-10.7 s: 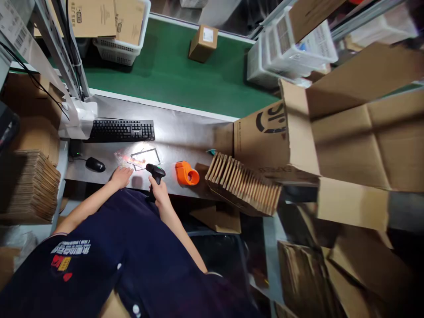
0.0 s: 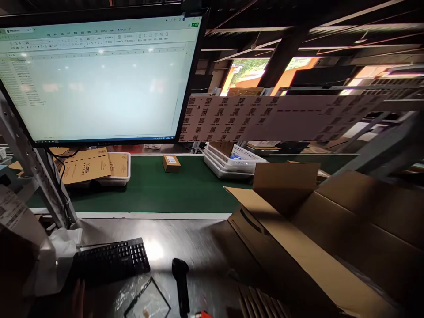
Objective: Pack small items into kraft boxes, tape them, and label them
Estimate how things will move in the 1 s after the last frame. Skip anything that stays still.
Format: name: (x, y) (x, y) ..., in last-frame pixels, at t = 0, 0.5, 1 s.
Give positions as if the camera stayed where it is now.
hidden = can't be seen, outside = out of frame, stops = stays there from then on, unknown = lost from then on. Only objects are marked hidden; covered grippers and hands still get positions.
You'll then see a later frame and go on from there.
clear plastic bag with black frame part: (142, 300) (137, 310) outside

